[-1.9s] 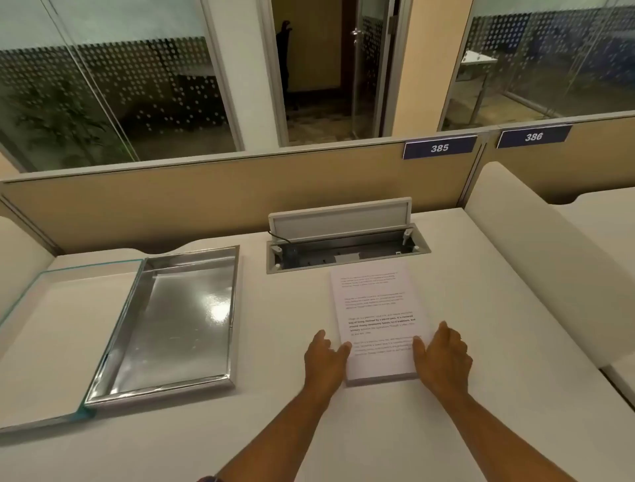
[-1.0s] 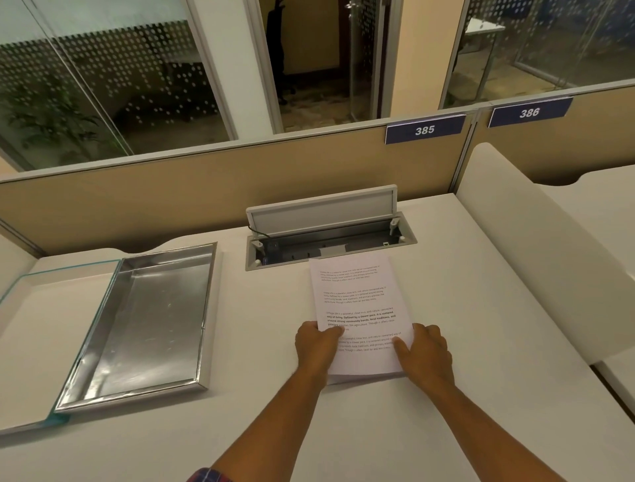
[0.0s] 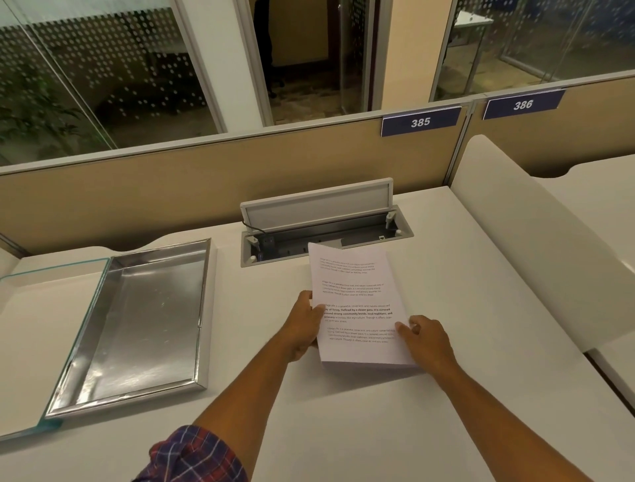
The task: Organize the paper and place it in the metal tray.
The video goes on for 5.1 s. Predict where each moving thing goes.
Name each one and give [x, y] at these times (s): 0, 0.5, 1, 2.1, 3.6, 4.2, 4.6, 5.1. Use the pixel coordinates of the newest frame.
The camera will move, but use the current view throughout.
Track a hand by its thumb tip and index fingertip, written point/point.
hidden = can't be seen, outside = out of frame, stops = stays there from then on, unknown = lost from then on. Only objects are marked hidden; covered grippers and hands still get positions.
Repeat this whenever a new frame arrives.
stack of printed paper: [361, 305] [302, 333] [226, 351] [191, 390] [161, 353] [140, 322] [139, 319] [120, 325]
left hand: [324, 303]/[322, 295] [257, 334]/[259, 320] [177, 382]/[180, 362] [147, 383]/[144, 353] [106, 379]/[122, 370] [102, 346]/[112, 339] [102, 344]/[110, 338] [99, 350]/[99, 343]
right hand: [398, 322]/[408, 329] [351, 313]/[345, 312] [288, 350]/[276, 339] [254, 368]/[258, 342] [212, 342]/[215, 352] [183, 309]/[190, 314] [175, 315]/[188, 312] [135, 351]/[158, 319]

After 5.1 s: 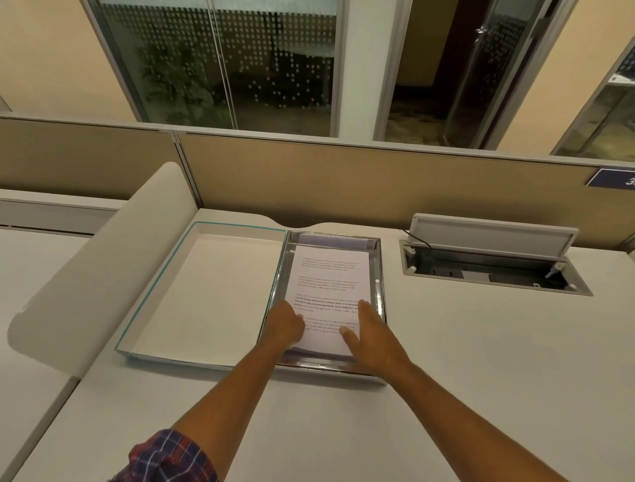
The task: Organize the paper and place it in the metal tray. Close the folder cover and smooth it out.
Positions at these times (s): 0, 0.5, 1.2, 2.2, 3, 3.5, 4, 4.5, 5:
teal and white box lid: [209, 293] [209, 293] [209, 293] [299, 261] [329, 290] [329, 297] [326, 299] stops
left hand: [299, 315]/[291, 307] [281, 338]/[267, 314] [218, 359]/[192, 369] [280, 341]/[261, 303] [282, 316]/[269, 304] [268, 327]/[270, 331] [298, 282]/[276, 265] [321, 262]/[307, 240] [321, 265]/[307, 243]
right hand: [339, 328]/[353, 303] [338, 374]/[353, 339] [335, 382]/[350, 342] [337, 367]/[355, 329] [386, 329]/[390, 329] [380, 350]/[381, 352] [363, 329]/[391, 307] [340, 314]/[362, 289] [342, 321]/[362, 299]

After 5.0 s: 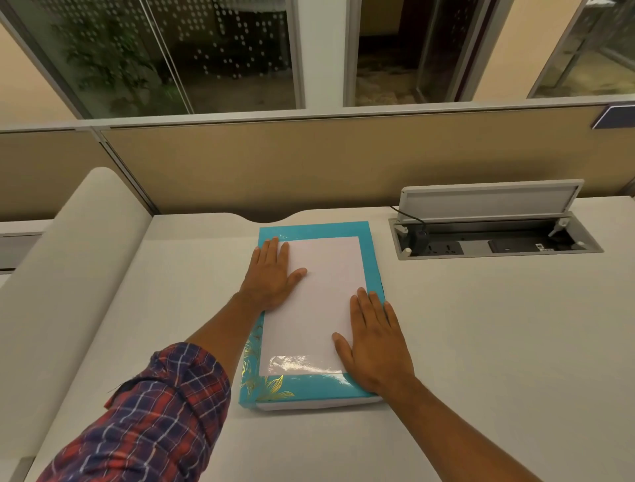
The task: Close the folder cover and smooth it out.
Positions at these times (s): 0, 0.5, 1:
left hand: [304, 268]/[284, 242] [305, 276]/[284, 247] [342, 339]/[315, 302]
right hand: [337, 333]/[356, 299] [336, 334]/[357, 299] [370, 341]/[387, 301]

